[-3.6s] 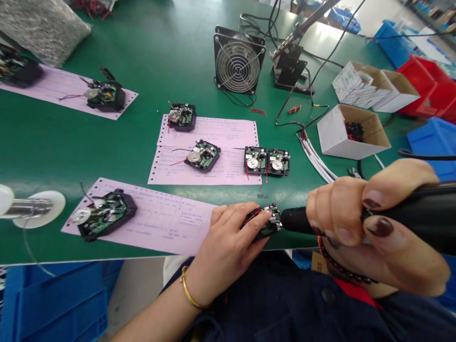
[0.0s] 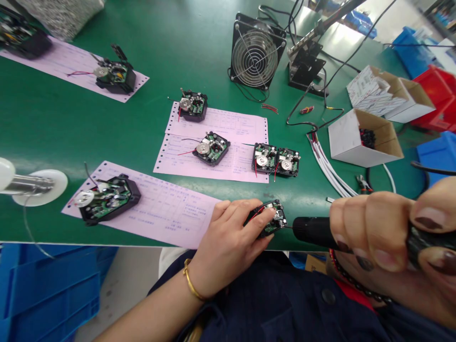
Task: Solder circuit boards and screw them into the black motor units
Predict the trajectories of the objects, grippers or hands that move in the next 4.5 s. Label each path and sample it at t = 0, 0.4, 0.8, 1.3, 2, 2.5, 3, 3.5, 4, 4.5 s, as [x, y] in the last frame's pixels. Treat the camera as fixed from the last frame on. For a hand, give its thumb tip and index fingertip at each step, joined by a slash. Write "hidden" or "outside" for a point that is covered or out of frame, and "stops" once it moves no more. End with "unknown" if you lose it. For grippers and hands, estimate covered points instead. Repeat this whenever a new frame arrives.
black electric screwdriver: [392, 237] [396, 240] [409, 230] [420, 222] outside outside outside [427, 233] [410, 233] [403, 229]
black motor unit with circuit board: [267, 218] [268, 218] [265, 224] [150, 144] [173, 143] stops
black motor unit with circuit board: [265, 159] [265, 159] [265, 159] [265, 159] [259, 160] [270, 226] [268, 219] stops
left hand: [269, 233]/[274, 213] [269, 232]/[273, 213] [261, 230]/[261, 210] [193, 151]/[176, 129] [263, 173]/[257, 154] [254, 242]/[275, 216] [264, 232]/[272, 215] [269, 235]/[275, 218] stops

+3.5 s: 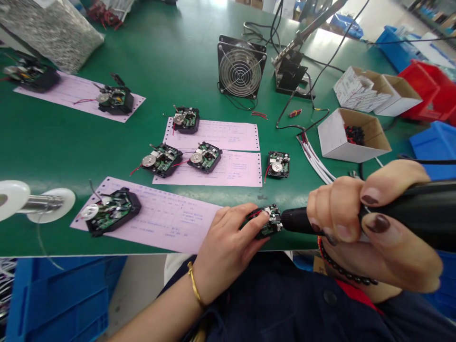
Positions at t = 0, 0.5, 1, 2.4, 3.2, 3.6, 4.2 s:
black electric screwdriver: [378, 218] [366, 219] [358, 216] [358, 220] [360, 228] [352, 224] [346, 222]
right hand: [374, 225]/[396, 213] [360, 226]/[385, 213] [362, 222]/[389, 211] [372, 220]/[391, 213] [402, 229]/[398, 226] [385, 226]/[383, 223] [347, 226]/[377, 230]

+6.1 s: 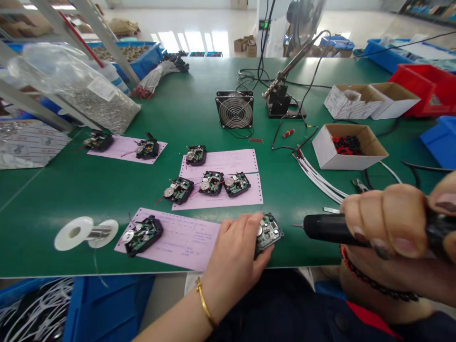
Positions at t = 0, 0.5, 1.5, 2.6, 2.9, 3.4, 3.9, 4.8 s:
black electric screwdriver: [392, 230] [337, 228] [309, 231] [293, 233] [311, 236] [312, 234] [300, 235] [300, 244]
black motor unit with circuit board: [265, 233] [260, 240] [259, 242] [258, 242] [260, 238] stops
left hand: [266, 242]/[266, 219] [269, 253]/[269, 232] [273, 255]/[270, 232] stops
right hand: outside [330, 235]/[348, 220] [312, 237]/[329, 223] [285, 243]/[312, 229] [319, 236]/[334, 223] [319, 234]/[334, 223] [297, 245]/[317, 235] [291, 258]/[319, 249]

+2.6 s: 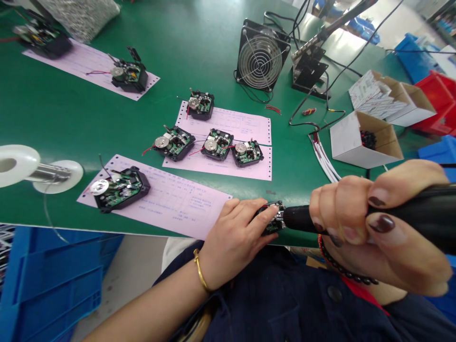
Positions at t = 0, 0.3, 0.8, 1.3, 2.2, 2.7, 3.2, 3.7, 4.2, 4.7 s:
black electric screwdriver: [378, 218] [390, 223] [387, 222] [381, 221] [393, 232] [411, 210] [422, 196] [394, 185] [326, 195] [346, 186]
black motor unit with circuit board: [267, 218] [269, 215] [269, 213] [269, 214] [269, 214] [272, 218] [282, 165] [277, 162] [272, 163] [272, 163]
left hand: [275, 233]/[277, 210] [274, 230]/[275, 208] [273, 228]/[276, 208] [275, 230]/[275, 208] [275, 230]/[273, 208] [280, 233]/[275, 212] [289, 175]/[276, 162] [287, 176]/[271, 158] [185, 132]/[174, 125] [142, 87]/[110, 67]
right hand: [382, 229]/[402, 216] [423, 227]/[436, 214] [415, 224]/[430, 214] [385, 233]/[407, 225] [405, 252]/[410, 241] unknown

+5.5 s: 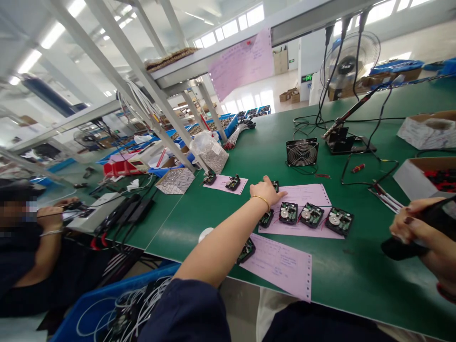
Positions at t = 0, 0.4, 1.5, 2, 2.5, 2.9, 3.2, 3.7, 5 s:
black electric screwdriver: [424, 233] [447, 216] [414, 237] [404, 240] [400, 241] [403, 241] [400, 243] [417, 249] [415, 251]
black motor unit with circuit board: [273, 188] [282, 187] [354, 269] stops
left hand: [284, 192]/[265, 179] [283, 199]/[276, 184] [363, 288]/[361, 266] [364, 288]/[359, 266] [366, 289]/[360, 265] [366, 289]/[359, 266] [366, 288]/[359, 265] [363, 286]/[357, 263] [363, 284]/[356, 263]
right hand: [398, 223]/[411, 211] [402, 216]/[416, 209] [403, 242]/[422, 234] [396, 246]/[415, 239] [397, 245]/[415, 236] [403, 244]/[420, 236] [398, 247]/[419, 241] [423, 247]/[438, 240] [416, 251]/[436, 245]

